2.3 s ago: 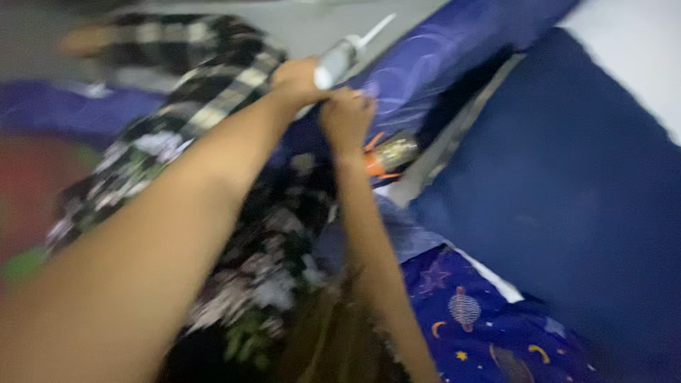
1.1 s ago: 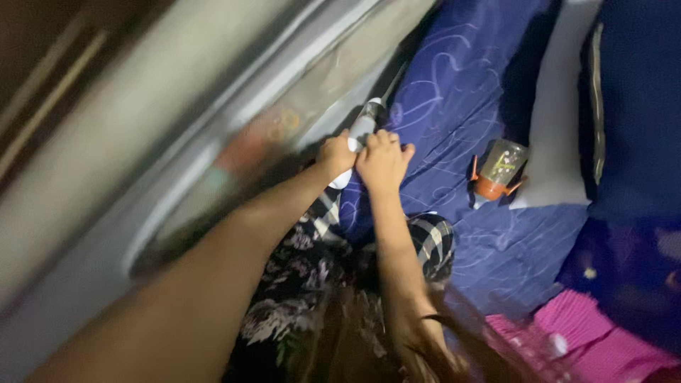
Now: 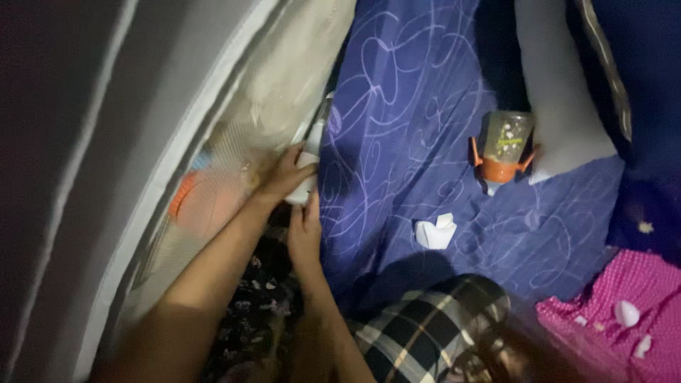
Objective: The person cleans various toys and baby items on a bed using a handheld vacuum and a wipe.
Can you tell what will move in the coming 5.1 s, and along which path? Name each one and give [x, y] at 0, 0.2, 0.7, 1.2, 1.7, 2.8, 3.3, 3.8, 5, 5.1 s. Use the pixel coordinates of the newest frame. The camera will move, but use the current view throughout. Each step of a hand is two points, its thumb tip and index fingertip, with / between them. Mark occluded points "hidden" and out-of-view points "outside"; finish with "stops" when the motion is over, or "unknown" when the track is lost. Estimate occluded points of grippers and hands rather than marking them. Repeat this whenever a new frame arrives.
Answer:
white and grey handheld vacuum: [316, 140] [308, 134] [299, 150] [297, 162] [298, 164] [297, 164] [295, 173] [297, 194] [396, 210] [398, 210]
left hand: [317, 163]/[308, 144] [306, 170]/[305, 157] [291, 206]/[291, 170] [270, 197]/[277, 165] [272, 211]/[281, 173] [271, 209]/[281, 170] [273, 176]/[283, 159] [316, 184]/[291, 131] [406, 229]/[399, 185] [409, 226]/[403, 181]
right hand: [297, 205]/[315, 184] [300, 210]/[311, 188] [296, 195]/[315, 174] [300, 204]/[296, 186] [296, 210]/[294, 189] [295, 206]/[292, 185] [286, 213]/[287, 193] [268, 278]/[318, 220] [364, 226]/[406, 228] [366, 232]/[414, 232]

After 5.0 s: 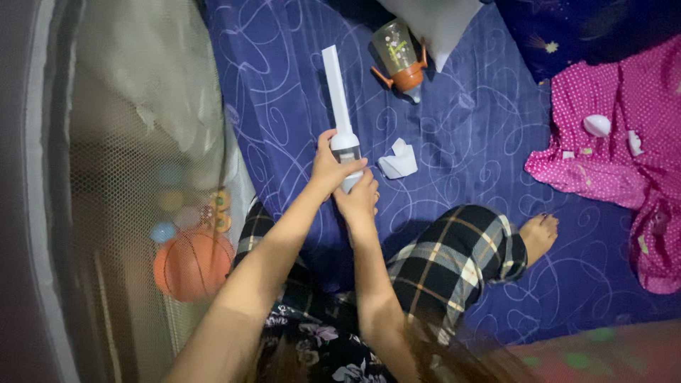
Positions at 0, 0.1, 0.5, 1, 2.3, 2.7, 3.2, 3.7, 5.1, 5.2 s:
white and grey handheld vacuum: [347, 154] [347, 152] [370, 151] [350, 142] [506, 246] [503, 277] [480, 301] [480, 296] stops
left hand: [364, 162]/[334, 131] [364, 157]/[335, 126] [384, 152]/[368, 116] [361, 137]/[354, 112] [488, 251]/[490, 237] [467, 268]/[466, 256] [455, 264]/[461, 249] [458, 272]/[460, 266] stops
right hand: [330, 186]/[368, 166] [334, 188]/[374, 162] [653, 233]/outside [415, 202]/[432, 188] [486, 275]/[489, 255] [485, 312]/[479, 284] [462, 343]/[462, 315] [460, 336]/[456, 310] [454, 333]/[453, 308] [454, 333]/[452, 307]

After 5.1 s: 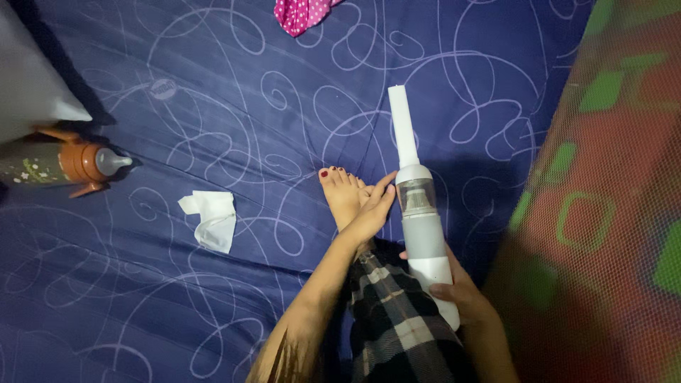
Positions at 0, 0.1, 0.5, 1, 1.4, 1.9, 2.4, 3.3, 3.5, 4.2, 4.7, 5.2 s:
white and grey handheld vacuum: [417, 202] [418, 201] [416, 200] [414, 200] [435, 193] [429, 199] [417, 195] [381, 180] [383, 186] [381, 188] [370, 207] [340, 230]
white wipe: [212, 218] [212, 218] [212, 218] [212, 218] [212, 218] [212, 218] [212, 218] [212, 218] [212, 218] [212, 218] [204, 213] [189, 214]
left hand: [393, 187]/[394, 171] [391, 189]/[395, 175] [390, 188]/[395, 173] [392, 188]/[397, 173] [390, 189]/[394, 175] [389, 192]/[386, 183] [397, 198]/[400, 192] [362, 191]/[371, 180] [363, 193]/[372, 182] [347, 224]/[362, 218] [197, 212]/[192, 210] [183, 213]/[173, 203]
right hand: [430, 288]/[422, 235] [430, 287]/[421, 235] [429, 287]/[420, 236] [424, 287]/[416, 238] [442, 269]/[456, 221] [421, 279]/[458, 221] [410, 278]/[446, 212] [389, 252]/[409, 192] [407, 258]/[411, 193] [434, 242]/[406, 179] [431, 252]/[393, 201] [406, 256]/[361, 221]

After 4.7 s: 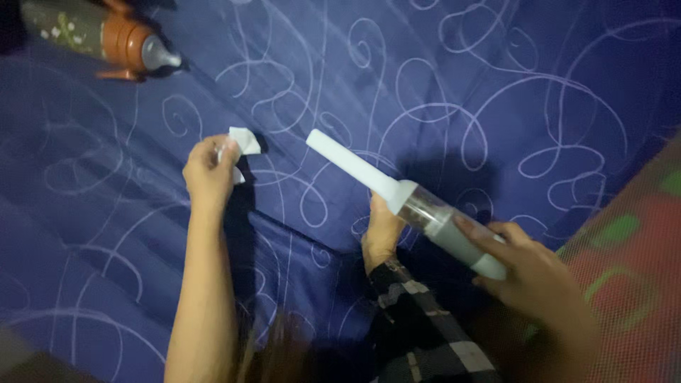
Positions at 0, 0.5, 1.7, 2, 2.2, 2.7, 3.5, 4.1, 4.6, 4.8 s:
white and grey handheld vacuum: [421, 210] [381, 222] [486, 210] [459, 210] [459, 206] [408, 220] [410, 234] [409, 229] [384, 219] [380, 218]
white wipe: [238, 149] [222, 144] [248, 137] [251, 138] [251, 137] [245, 139] [168, 167] [205, 191] [206, 189] [213, 192]
left hand: [232, 145]/[226, 141] [216, 141]/[208, 125] [246, 140]/[240, 122] [249, 135]/[242, 119] [250, 136]/[243, 120] [245, 139]/[241, 122] [160, 155]/[163, 149] [201, 174]/[217, 168] [204, 173]/[218, 166] [211, 178]/[225, 171]
right hand: [470, 280]/[451, 214] [443, 274]/[409, 222] [595, 237]/[534, 185] [560, 221]/[504, 182] [548, 219]/[496, 185] [482, 255]/[434, 204] [484, 264]/[450, 221] [477, 267]/[441, 220] [453, 256]/[419, 208] [456, 251]/[418, 205]

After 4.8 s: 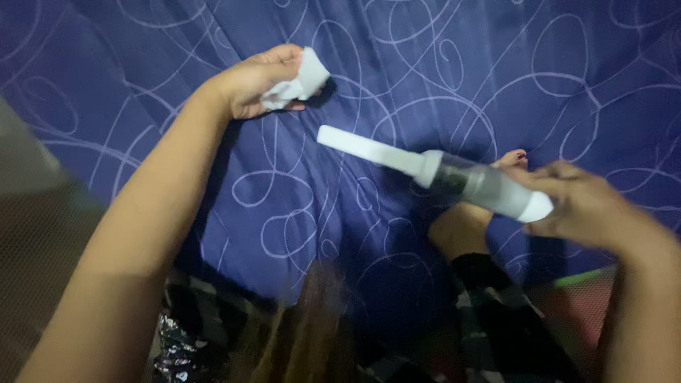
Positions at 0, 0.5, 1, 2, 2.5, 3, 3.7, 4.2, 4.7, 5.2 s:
white and grey handheld vacuum: [453, 176] [463, 154] [509, 181] [601, 147] [619, 128] [583, 174] [540, 175] [539, 195] [520, 214] [489, 198]
white wipe: [298, 81] [311, 70] [302, 65] [443, 154] [401, 85] [359, 16] [371, 90] [359, 96] [354, 94] [336, 76]
left hand: [303, 64]/[315, 63] [303, 47]/[311, 54] [295, 34]/[313, 50] [390, 183]/[429, 133] unknown
right hand: [526, 234]/[503, 176] [541, 219]/[522, 152] [592, 207]/[561, 166] [638, 221]/[672, 160] [634, 213]/[675, 152] [624, 223]/[634, 164] [617, 227]/[590, 170] [620, 223]/[601, 194] [612, 250]/[575, 202] [568, 256]/[542, 200]

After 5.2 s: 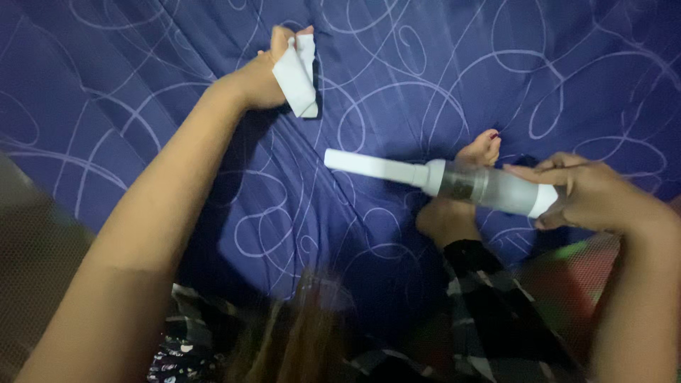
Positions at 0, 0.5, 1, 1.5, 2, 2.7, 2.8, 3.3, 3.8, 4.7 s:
white and grey handheld vacuum: [462, 182] [461, 148] [510, 168] [465, 167] [534, 158] [547, 82] [544, 83] [552, 59] [512, 78] outside
white wipe: [299, 74] [281, 59] [282, 57] [287, 65] [287, 68] [300, 68] [320, 68] [442, 68] [475, 51] outside
left hand: [307, 87]/[288, 35] [295, 43]/[285, 42] [300, 49]/[289, 43] [305, 64]/[290, 45] [306, 63]/[288, 48] [319, 78]/[300, 28] [337, 80]/[311, 17] [435, 72]/[423, 36] [491, 57]/[476, 47] outside
right hand: [542, 232]/[512, 179] [539, 213]/[515, 148] [597, 205]/[565, 158] [552, 201]/[518, 153] [626, 143]/[595, 119] [569, 165]/[605, 103] [556, 162]/[594, 104] [539, 140]/[560, 106] [472, 130]/[455, 127] [603, 58]/[588, 59]

